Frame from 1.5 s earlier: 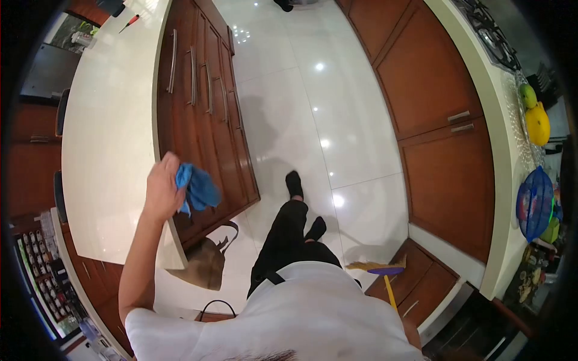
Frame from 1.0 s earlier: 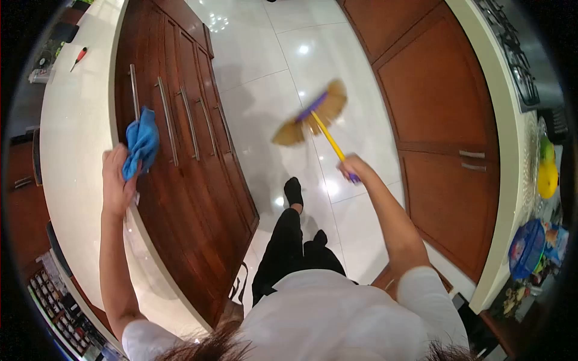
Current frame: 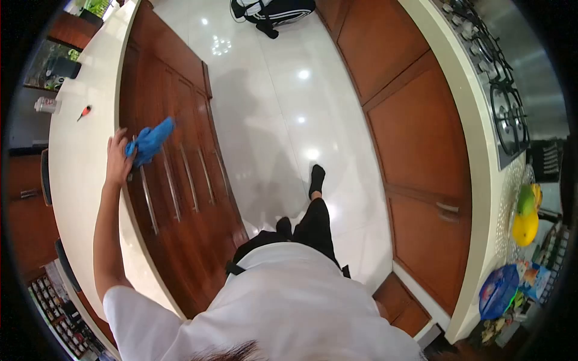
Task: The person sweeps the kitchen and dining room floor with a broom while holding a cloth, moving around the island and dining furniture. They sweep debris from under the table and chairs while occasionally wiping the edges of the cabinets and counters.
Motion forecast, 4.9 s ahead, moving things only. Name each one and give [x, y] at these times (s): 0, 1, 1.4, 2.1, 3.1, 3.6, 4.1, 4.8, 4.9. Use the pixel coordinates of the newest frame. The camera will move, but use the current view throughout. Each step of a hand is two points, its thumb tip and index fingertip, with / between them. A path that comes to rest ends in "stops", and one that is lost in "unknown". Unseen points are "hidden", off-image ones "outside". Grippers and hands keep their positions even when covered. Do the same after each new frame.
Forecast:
blue cleaning cloth: [150, 142] [149, 123] [149, 125] [135, 134] [129, 133] [140, 136] [140, 119] [139, 114] [139, 113]
straw broom with yellow and purple handle: [324, 154] [284, 45] [243, 35] [343, 190] [196, 71] [243, 231] [214, 75] [199, 13] [211, 19]
left hand: [133, 145]/[128, 139] [130, 130]/[128, 130] [129, 131]/[127, 129] [122, 141]/[121, 135] [122, 145]/[120, 139] [126, 140]/[124, 131] [129, 135]/[125, 133] [125, 130]/[121, 127] [125, 130]/[120, 126]
right hand: [372, 300]/[372, 302] [278, 64]/[278, 63] [263, 50]/[268, 49] [377, 200]/[382, 205] [234, 80]/[236, 78] [250, 205]/[257, 202] [232, 46]/[233, 45] outside/[233, 3] outside/[247, 0]

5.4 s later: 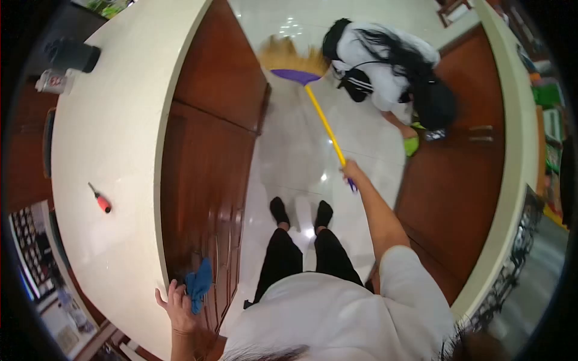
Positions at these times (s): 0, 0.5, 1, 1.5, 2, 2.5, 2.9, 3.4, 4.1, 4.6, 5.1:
blue cleaning cloth: [199, 282] [200, 59] outside outside outside outside outside outside outside outside outside
straw broom with yellow and purple handle: [311, 95] [360, 276] [371, 227] [334, 69] [280, 1] outside outside outside outside outside outside
left hand: [193, 300]/[185, 295] [167, 41]/[161, 36] outside outside outside outside outside outside outside outside outside
right hand: [341, 169]/[344, 170] [368, 327]/[366, 331] [367, 214]/[369, 218] [314, 81]/[316, 83] [299, 29]/[305, 32] [251, 15]/[254, 16] outside [293, 1]/[297, 2] outside outside outside

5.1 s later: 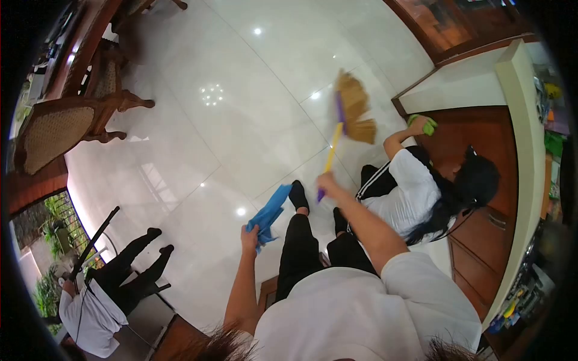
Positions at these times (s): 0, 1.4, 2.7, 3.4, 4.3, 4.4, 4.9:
blue cleaning cloth: [268, 217] [273, 128] [284, 80] [252, 93] outside outside [309, 34]
straw broom with yellow and purple handle: [339, 129] [325, 65] [374, 26] outside outside outside outside
left hand: [258, 223]/[255, 225] [268, 118]/[266, 121] [278, 72]/[273, 77] [249, 80]/[248, 84] outside outside [309, 31]/[306, 38]
right hand: [314, 181]/[317, 180] [345, 106]/[345, 107] [384, 59]/[386, 60] outside outside outside outside

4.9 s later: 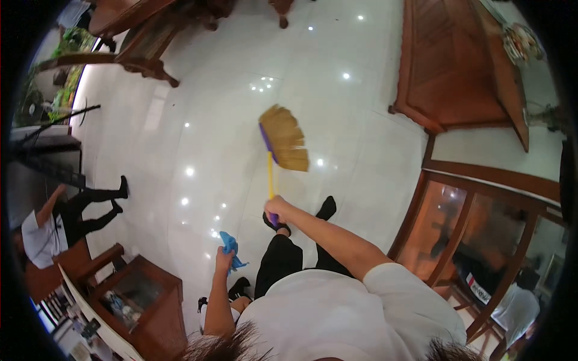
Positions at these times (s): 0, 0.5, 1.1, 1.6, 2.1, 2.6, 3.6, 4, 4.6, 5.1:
blue cleaning cloth: [231, 249] [211, 260] [208, 216] [236, 166] [238, 193] [248, 203] [304, 299] [228, 279] [201, 271] [219, 293]
straw broom with yellow and purple handle: [271, 157] [311, 164] [351, 152] [357, 37] [349, 14] [295, 16] [191, 113] [246, 127] [101, 139] [159, 255]
left hand: [232, 249]/[227, 248] [208, 253]/[206, 251] [201, 221]/[197, 223] [220, 173]/[216, 178] [228, 189]/[228, 194] [237, 212]/[237, 217] [292, 298]/[295, 297] [227, 284]/[228, 288] [198, 283]/[199, 287] [220, 298]/[219, 301]
right hand: [266, 206]/[268, 207] [358, 254]/[357, 247] [366, 118]/[366, 119] [355, 7]/[351, 10] outside [318, 40]/[318, 39] [263, 113]/[274, 110] [240, 123]/[242, 122] [113, 136]/[112, 134] [153, 214]/[156, 214]

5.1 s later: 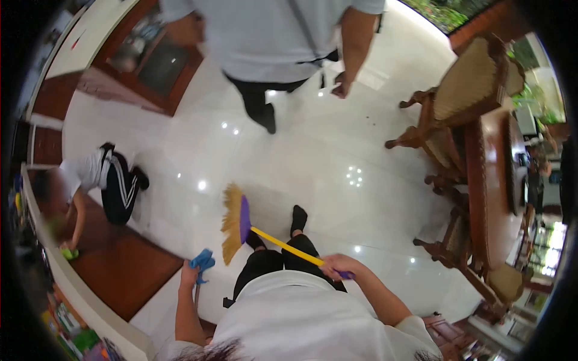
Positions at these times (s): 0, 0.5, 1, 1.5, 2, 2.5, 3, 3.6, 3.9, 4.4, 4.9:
blue cleaning cloth: [203, 264] [191, 299] [206, 307] [165, 273] [141, 178] [139, 168] [129, 172] [143, 141] [149, 127] [130, 137] [143, 77]
straw broom with yellow and purple handle: [257, 232] [308, 143] [162, 234] [162, 177] [193, 46] [291, 34] [170, 72] [306, 49] [256, 22] [155, 78] [222, 8]
left hand: [197, 265]/[192, 263] [189, 304]/[182, 303] [201, 312]/[198, 312] [164, 281]/[161, 283] [130, 182]/[128, 184] [131, 166]/[129, 165] [127, 173]/[125, 170] [137, 144]/[135, 144] [141, 126]/[139, 126] [124, 137]/[122, 138] [135, 74]/[132, 75]
right hand: [322, 266]/[320, 265] [322, 170]/[326, 175] [208, 252]/[217, 245] [177, 169]/[179, 167] [217, 43]/[218, 43] [289, 51]/[289, 52] [186, 94]/[189, 93] [312, 68]/[312, 70] [248, 53]/[252, 54] [180, 74]/[183, 72] [236, 9]/[239, 7]

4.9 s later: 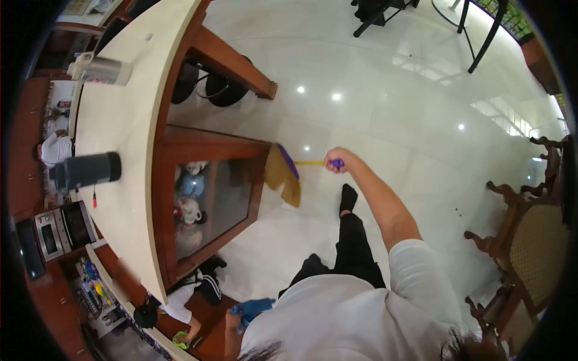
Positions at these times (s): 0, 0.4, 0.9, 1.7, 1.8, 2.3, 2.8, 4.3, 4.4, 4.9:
blue cleaning cloth: [252, 310] [247, 256] [244, 230] [242, 131] [242, 133] [308, 81] [336, 61] [398, 38] [397, 41] [384, 34]
straw broom with yellow and purple handle: [299, 163] [367, 90] [340, 67] [233, 98] [264, 94] [452, 80] [439, 24] [483, 28] [473, 17] [481, 57]
left hand: [241, 310]/[236, 307] [241, 264]/[238, 263] [239, 234]/[236, 232] [235, 135]/[236, 139] [240, 131]/[240, 133] [298, 86]/[296, 85] [340, 55]/[339, 55] [396, 33]/[391, 34] [396, 34]/[390, 36] [384, 30]/[379, 32]
right hand: [323, 163]/[329, 162] [416, 113]/[422, 118] [413, 105]/[412, 100] [267, 111]/[267, 112] [310, 112]/[311, 115] [487, 125]/[489, 129] [485, 81]/[482, 82] [514, 66]/[508, 66] [501, 52]/[495, 51] [499, 88]/[495, 89]

